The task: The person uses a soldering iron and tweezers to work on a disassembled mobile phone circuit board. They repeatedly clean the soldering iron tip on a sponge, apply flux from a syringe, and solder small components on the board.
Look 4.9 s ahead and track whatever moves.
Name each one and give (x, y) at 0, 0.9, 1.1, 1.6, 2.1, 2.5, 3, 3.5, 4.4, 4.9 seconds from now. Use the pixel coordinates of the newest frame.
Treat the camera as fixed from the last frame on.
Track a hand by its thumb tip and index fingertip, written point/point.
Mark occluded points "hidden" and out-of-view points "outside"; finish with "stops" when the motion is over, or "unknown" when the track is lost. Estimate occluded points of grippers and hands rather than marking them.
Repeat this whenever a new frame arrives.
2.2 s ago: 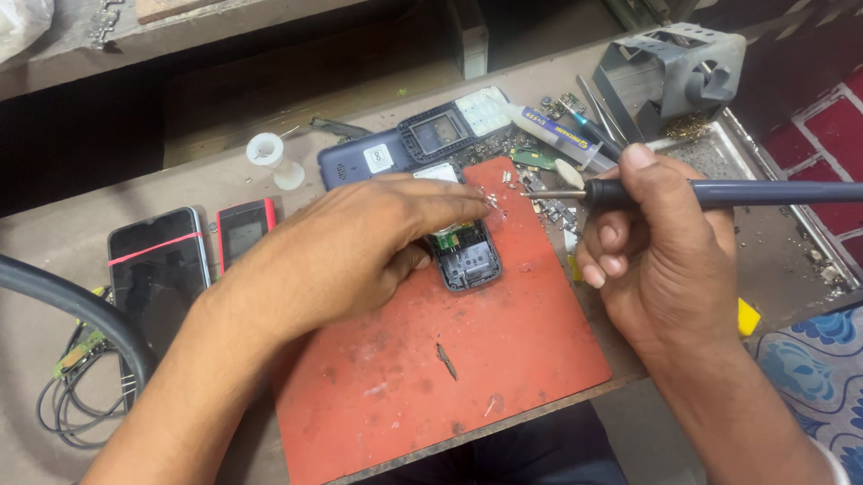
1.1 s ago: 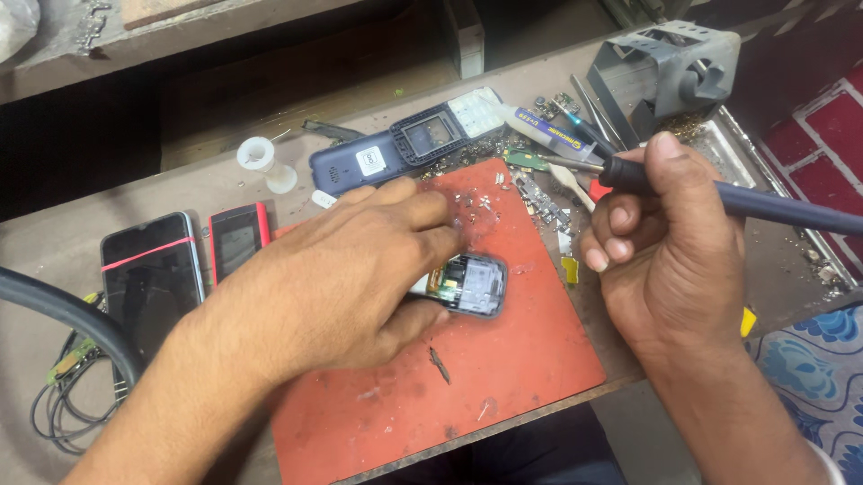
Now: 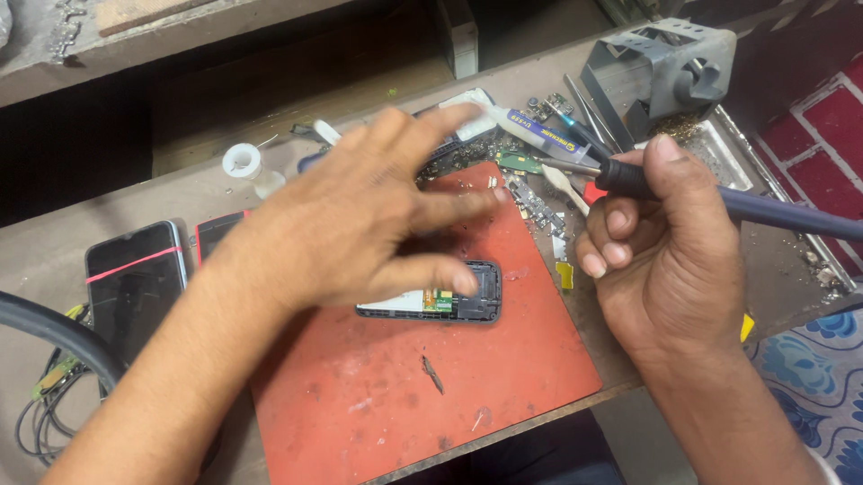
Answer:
blue soldering iron: (728, 203) (707, 200) (707, 203) (670, 209) (631, 169) (634, 188) (640, 182) (635, 184) (684, 175) (682, 180)
opened phone with exposed circuit board: (429, 292) (429, 292) (429, 292) (429, 292) (429, 292) (428, 290) (441, 247) (436, 220) (443, 218) (443, 218)
curved silver tweezers: (333, 137) (321, 147) (298, 132) (283, 151) (264, 164) hidden hidden hidden (359, 139) (331, 102)
left hand: (470, 298)/(488, 200) (470, 298)/(474, 211) (455, 276)/(460, 181) (438, 297)/(435, 211) (432, 287)/(421, 189) (418, 347)/(416, 219) (427, 295)/(411, 212) (421, 262)/(406, 186) (363, 169)/(385, 135) (339, 126)/(357, 86)
right hand: (676, 149)/(635, 169) (646, 161)/(627, 142) (641, 165)/(622, 145) (571, 188)/(546, 163) (515, 160)/(497, 134) (523, 173)/(502, 148) (539, 158)/(520, 133) (537, 163)/(518, 135) (612, 156)/(591, 157) (607, 163)/(587, 159)

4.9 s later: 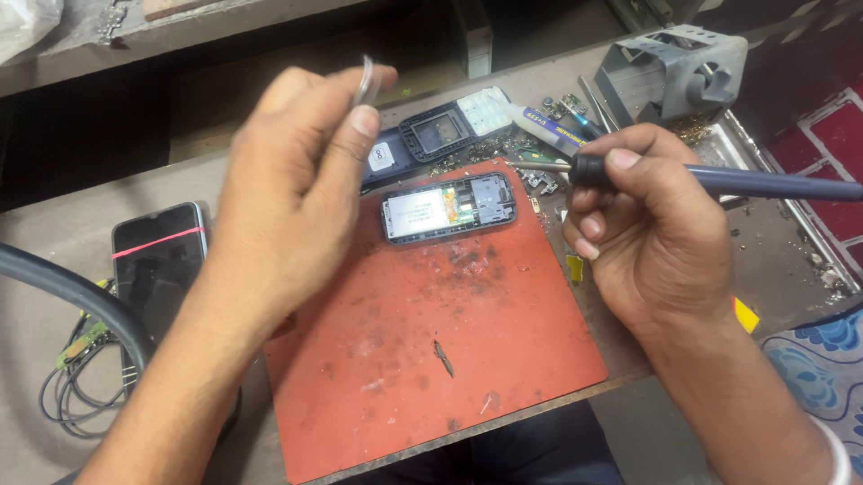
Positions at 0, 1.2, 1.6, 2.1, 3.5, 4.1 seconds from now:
blue soldering iron: (701, 179) (821, 166) outside outside outside outside
curved silver tweezers: (363, 89) (473, 140) (639, 63) (693, 53) stops
left hand: (369, 112)/(388, 75) (479, 163)/(479, 131) (662, 77)/(671, 24) (706, 66)/(712, 34) stops
right hand: (627, 160)/(607, 156) (747, 131)/(729, 110) outside/(861, 134) (752, 124)/(773, 104) (770, 118)/(787, 95) (758, 121)/(775, 96)

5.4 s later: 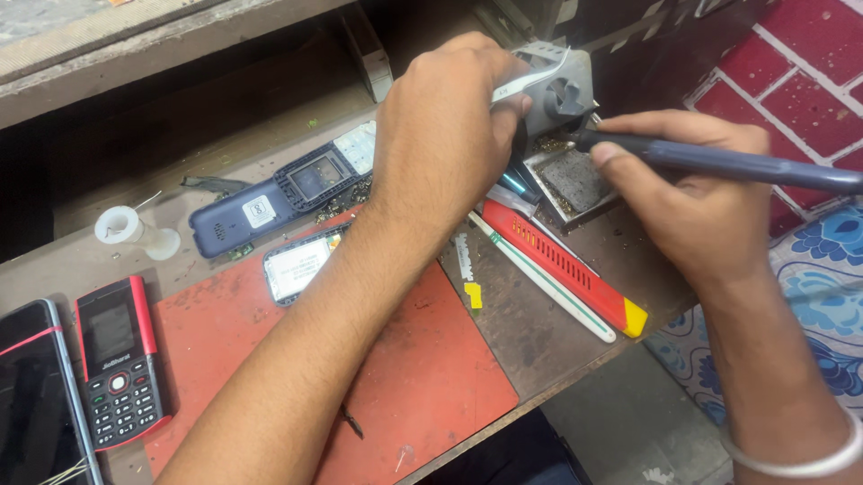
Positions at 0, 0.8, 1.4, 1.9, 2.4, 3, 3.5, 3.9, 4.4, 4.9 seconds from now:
blue soldering iron: (708, 160) (708, 151) (713, 155) (706, 159) (677, 183) (682, 180) (767, 203) (647, 204) (543, 200) (522, 214)
curved silver tweezers: (511, 88) (512, 89) (510, 91) (511, 89) (509, 89) (511, 89) (507, 108) (173, 135) (80, 205) (115, 240)
white plastic solder wire spool: (138, 233) (138, 233) (138, 233) (138, 233) (138, 233) (138, 233) (138, 233) (138, 233) (138, 233) (132, 217)
left hand: (521, 98)/(521, 73) (522, 101)/(522, 75) (521, 99)/(526, 75) (523, 102)/(527, 73) (522, 98)/(523, 73) (520, 99)/(524, 71) (509, 116)/(525, 75) (198, 125)/(219, 87) (135, 230)/(72, 170) (142, 229)/(129, 206)
right hand: (600, 150)/(605, 124) (595, 128)/(598, 105) (605, 148)/(599, 132) (603, 138)/(611, 116) (593, 151)/(606, 128) (585, 146)/(593, 124) (731, 174)/(702, 191) (606, 179)/(586, 208) (504, 178)/(486, 200) (480, 205)/(464, 194)

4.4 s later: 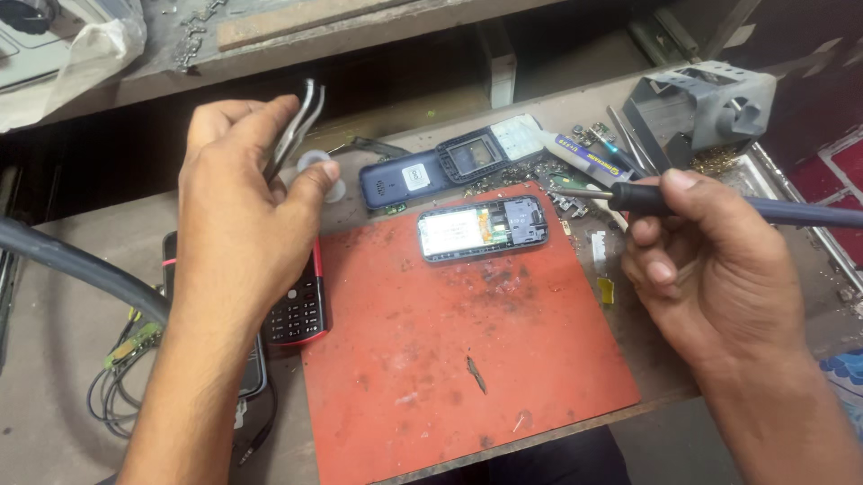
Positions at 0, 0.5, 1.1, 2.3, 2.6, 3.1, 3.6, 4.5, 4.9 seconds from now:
blue soldering iron: (728, 207) (695, 219) stops
curved silver tweezers: (287, 137) (307, 173) (420, 251) stops
white plastic solder wire spool: (322, 176) (324, 155) (470, 231) (475, 241) stops
left hand: (323, 167)/(287, 106) (330, 168)/(322, 146) (477, 247)/(475, 201) (481, 260)/(478, 213) stops
right hand: (683, 178)/(657, 198) (647, 202)/(627, 189) (634, 214)/(613, 203) (632, 214)/(611, 205) (630, 216)/(609, 205) stops

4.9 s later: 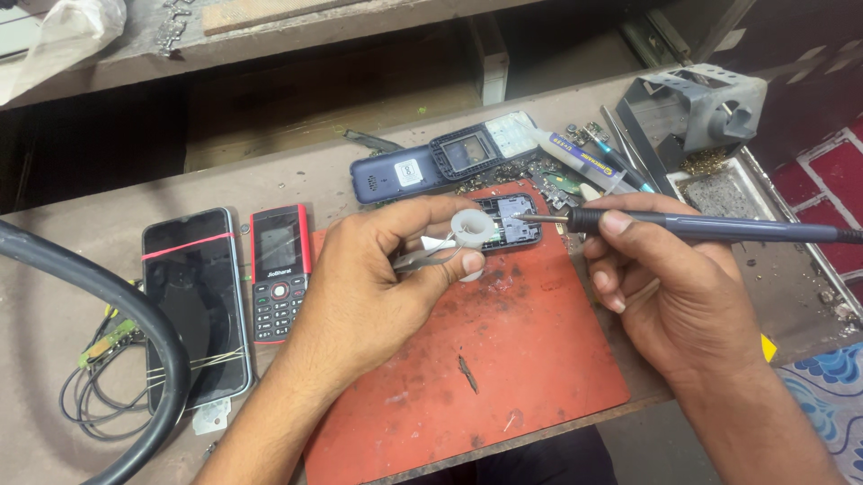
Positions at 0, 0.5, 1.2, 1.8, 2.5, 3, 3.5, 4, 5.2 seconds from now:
blue soldering iron: (688, 226) (685, 225) (688, 229) (692, 231) (717, 253) (727, 257) (719, 252) (716, 250) (740, 225)
curved silver tweezers: (419, 257) (294, 166) (407, 254) (449, 231) (490, 258) (497, 272) (477, 260) (556, 239) (473, 214)
white plastic solder wire spool: (471, 242) (321, 162) stops
left hand: (477, 262)/(476, 220) (327, 174)/(310, 143) (380, 275)/(399, 235) (433, 251)/(443, 204) (467, 285)/(490, 246) (475, 298)/(500, 258) (464, 281)/(475, 256) (530, 240)/(550, 206) (456, 231)/(488, 188)
right hand: (621, 222)/(599, 210) (621, 220)/(599, 207) (623, 221)/(596, 210) (620, 224)/(597, 210) (626, 211)/(602, 187) (610, 219)/(617, 179) (642, 197)/(626, 139) (650, 195)/(611, 149) (698, 183)/(641, 167)

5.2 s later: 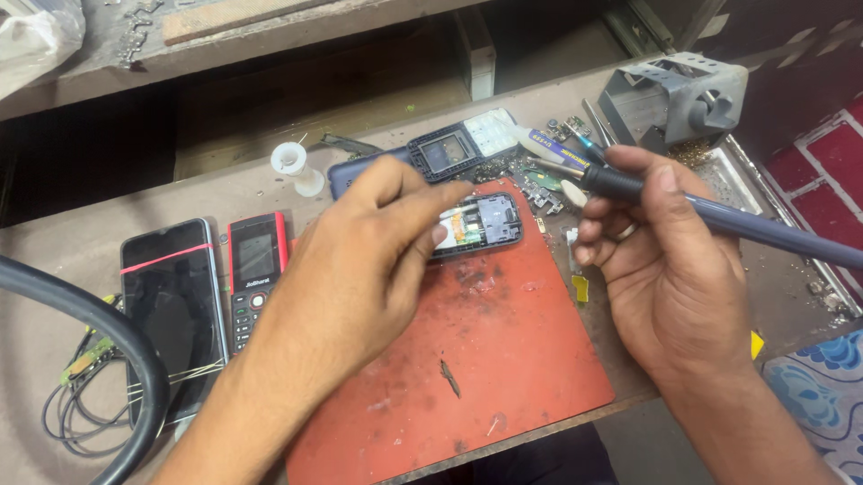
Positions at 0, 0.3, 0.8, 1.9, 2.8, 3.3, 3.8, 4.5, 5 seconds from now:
blue soldering iron: (715, 216) (683, 219) (682, 223) (638, 257) stops
left hand: (430, 233)/(460, 189) (430, 259)/(435, 229) (439, 266)/(439, 244) (436, 265)/(433, 247) stops
right hand: (672, 175)/(616, 161) (634, 193)/(587, 182) (623, 196)/(581, 185) (541, 257)/(533, 222) (535, 268)/(527, 231) stops

